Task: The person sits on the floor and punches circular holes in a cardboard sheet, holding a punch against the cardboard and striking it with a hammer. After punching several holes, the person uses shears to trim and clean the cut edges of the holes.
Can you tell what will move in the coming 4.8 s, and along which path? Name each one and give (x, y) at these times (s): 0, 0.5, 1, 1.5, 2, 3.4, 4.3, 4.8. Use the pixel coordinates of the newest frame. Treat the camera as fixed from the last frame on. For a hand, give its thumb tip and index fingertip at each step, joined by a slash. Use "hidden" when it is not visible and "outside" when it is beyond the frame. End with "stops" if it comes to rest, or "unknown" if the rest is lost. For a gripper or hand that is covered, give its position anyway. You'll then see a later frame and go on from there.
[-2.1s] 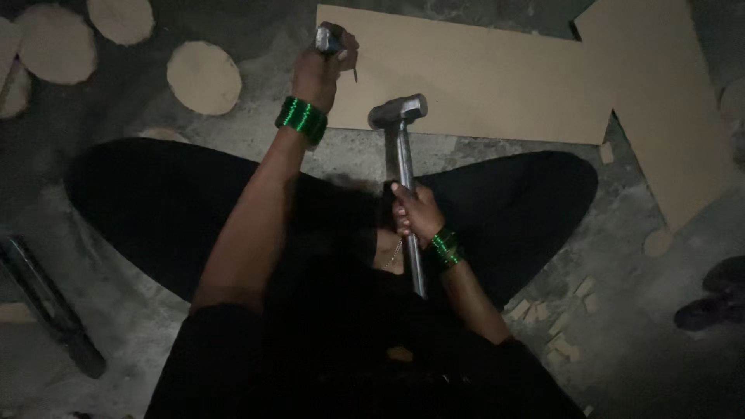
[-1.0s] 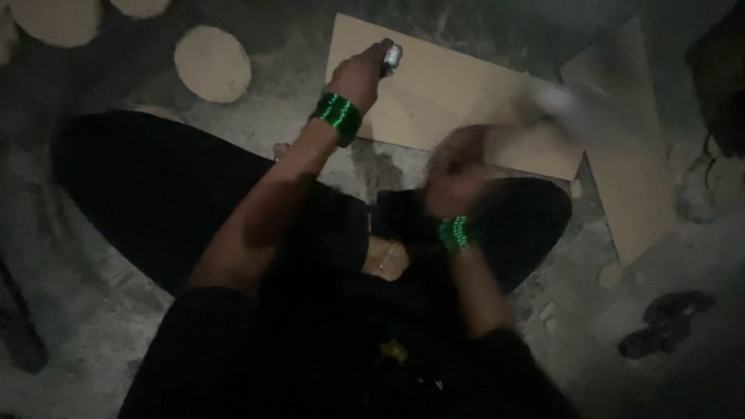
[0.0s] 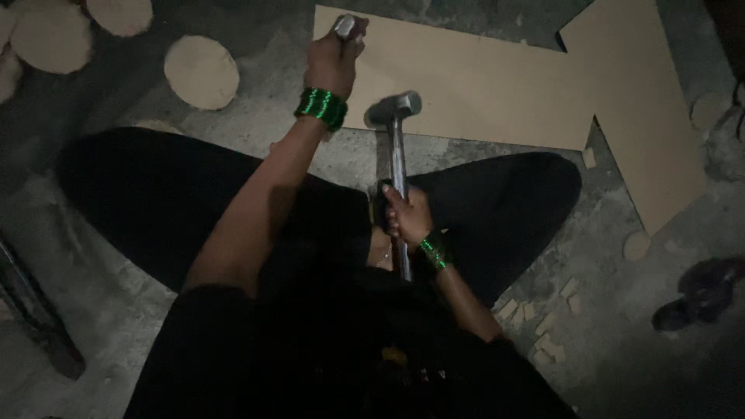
steel sledge hammer: (397, 157) (689, 46) (413, 163) (405, 159) hidden hidden (415, 170) (511, 93)
metal chisel punch: (346, 31) (376, 38) (327, 28) (350, 17) (389, 28) (404, 27) (369, 36) (404, 25)
left hand: (354, 37)/(361, 20) (374, 45)/(374, 21) (332, 15)/(333, 9) (358, 22)/(365, 16) (389, 29)/(391, 14) (393, 42)/(400, 31) outside/(362, 13) (423, 29)/(416, 25)
right hand: (387, 185)/(397, 201) outside (406, 182)/(413, 203) (396, 186)/(400, 199) unknown

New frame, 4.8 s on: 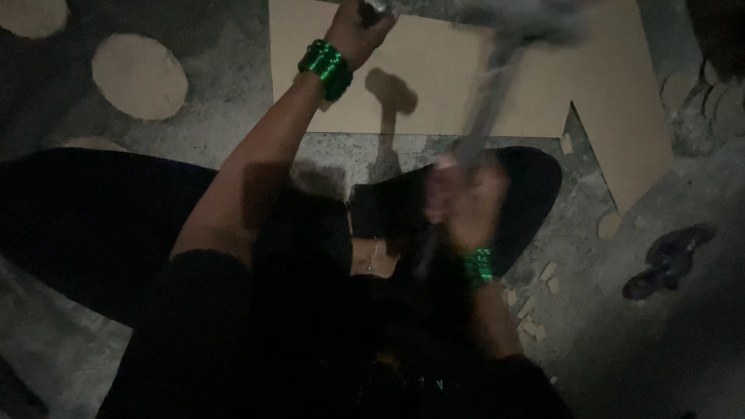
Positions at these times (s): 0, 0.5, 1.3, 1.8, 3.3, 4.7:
steel sledge hammer: (491, 91) (425, 76) (415, 150) (592, 107) (429, 132) (412, 143)
metal chisel punch: (372, 12) (388, 36) (361, 17) (393, 49) (361, 47) (357, 57)
left hand: (393, 16)/(385, 11) (406, 42)/(398, 43) (388, 15)/(376, 16) (413, 51)/(392, 58) (396, 51)/(381, 56) (390, 59)/(379, 72)
right hand: (451, 167)/(453, 178) (440, 138)/(446, 153) (400, 185)/(406, 196) (574, 132)/(594, 142) (438, 189)/(442, 203) (407, 198)/(413, 203)

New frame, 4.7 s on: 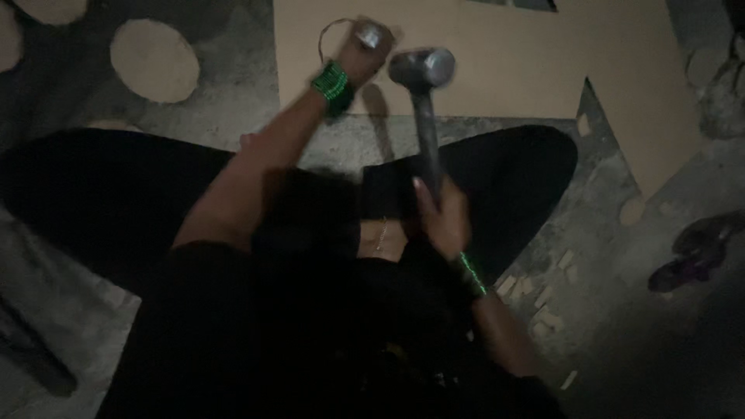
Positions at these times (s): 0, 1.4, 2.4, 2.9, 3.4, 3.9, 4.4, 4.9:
steel sledge hammer: (426, 126) (446, 90) (403, 163) (403, 148) (599, 50) (394, 166) (443, 96) (406, 83)
metal chisel punch: (369, 41) (389, 64) (275, 37) (305, 32) (349, 46) (302, 30) (334, 39) (358, 48)
left hand: (403, 41)/(392, 56) (405, 56)/(385, 71) outside/(263, 41) (332, 20)/(316, 31) (369, 33)/(359, 55) outside/(308, 15) (360, 16)/(340, 36) (371, 31)/(372, 44)
right hand: (421, 182)/(428, 187) (440, 172)/(451, 179) (401, 184)/(389, 196) (395, 181)/(400, 201) (595, 59)/(602, 91) (392, 184)/(394, 201) (426, 176)/(426, 186) (403, 162)/(417, 175)

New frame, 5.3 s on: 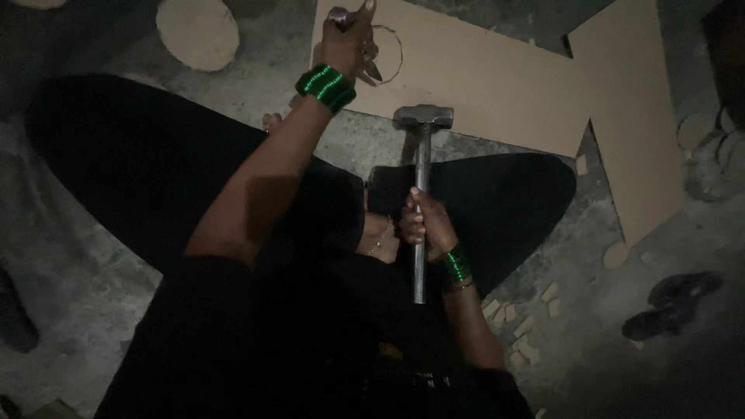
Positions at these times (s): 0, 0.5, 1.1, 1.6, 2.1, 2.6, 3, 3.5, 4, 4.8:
steel sledge hammer: (423, 172) (419, 169) (609, 189) (442, 165) (412, 169) (414, 170) (422, 156) (405, 143) stops
metal chisel punch: (357, 45) (354, 54) (399, 71) (353, 8) (370, 28) (327, 102) (293, 74) (330, 39) (360, 46) (368, 50)
long cardboard sheet: (454, 74) (454, 74) (454, 74) (454, 74) (454, 74) (465, 80) (427, 53) (403, 50) stops
left hand: (372, 8)/(363, 29) (371, 24)/(369, 38) (422, 56)/(412, 67) (372, 12)/(367, 5) (385, 46)/(360, 29) (354, 118)/(368, 74) (327, 103)/(334, 54) (335, 15)/(342, 15) (368, 53)/(377, 45) (372, 54)/(385, 53)
right hand: (414, 186)/(413, 203) (409, 188)/(410, 206) (673, 179)/(654, 202) (429, 195)/(426, 215) (405, 186)/(404, 204) (408, 184)/(403, 200) (408, 184)/(408, 203) (395, 169)/(397, 179) (391, 175)/(395, 186) (392, 171)/(397, 185)

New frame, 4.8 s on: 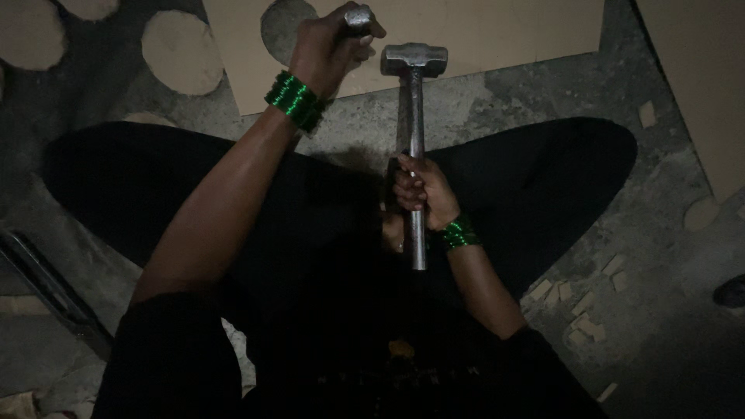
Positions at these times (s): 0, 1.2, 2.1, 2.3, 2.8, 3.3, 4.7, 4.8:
steel sledge hammer: (417, 126) (420, 80) (426, 138) (426, 138) (425, 136) hidden (405, 122) (403, 127)
metal chisel punch: (357, 28) (386, 24) outside outside outside outside (279, 4) (293, 5)
left hand: (362, 31)/(376, 26) (368, 38)/(376, 17) outside outside outside outside outside (308, 0)/outside
right hand: (406, 157)/(414, 171) (472, 152)/(472, 163) (415, 164)/(421, 178) (415, 166)/(421, 179) (413, 164)/(418, 174) outside (398, 144)/(401, 155) (399, 147)/(402, 161)

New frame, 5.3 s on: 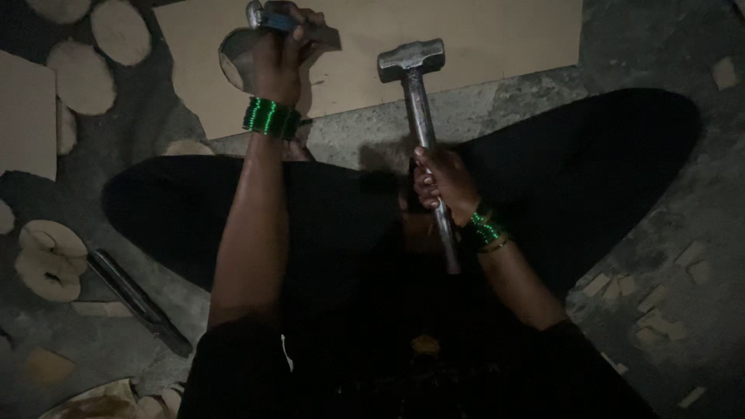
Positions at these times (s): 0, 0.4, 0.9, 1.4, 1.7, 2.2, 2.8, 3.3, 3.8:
steel sledge hammer: (421, 126) (421, 124) (421, 122) (657, 12) (413, 34) (438, 130) (434, 129) (435, 126) (643, 1)
metal chisel punch: (293, 26) (295, 25) (310, 17) outside (366, 2) outside outside outside outside
left hand: (301, 30)/(302, 21) (303, 27)/(303, 22) (327, 30)/(325, 21) (359, 17)/outside (361, 23)/outside outside (328, 5)/outside outside (361, 0)/outside
right hand: (418, 149)/(424, 166) (417, 149)/(424, 165) (429, 131)/(425, 148) outside (445, 107)/(459, 100) (429, 155)/(440, 166) (425, 154)/(435, 162) (426, 151)/(437, 162) outside

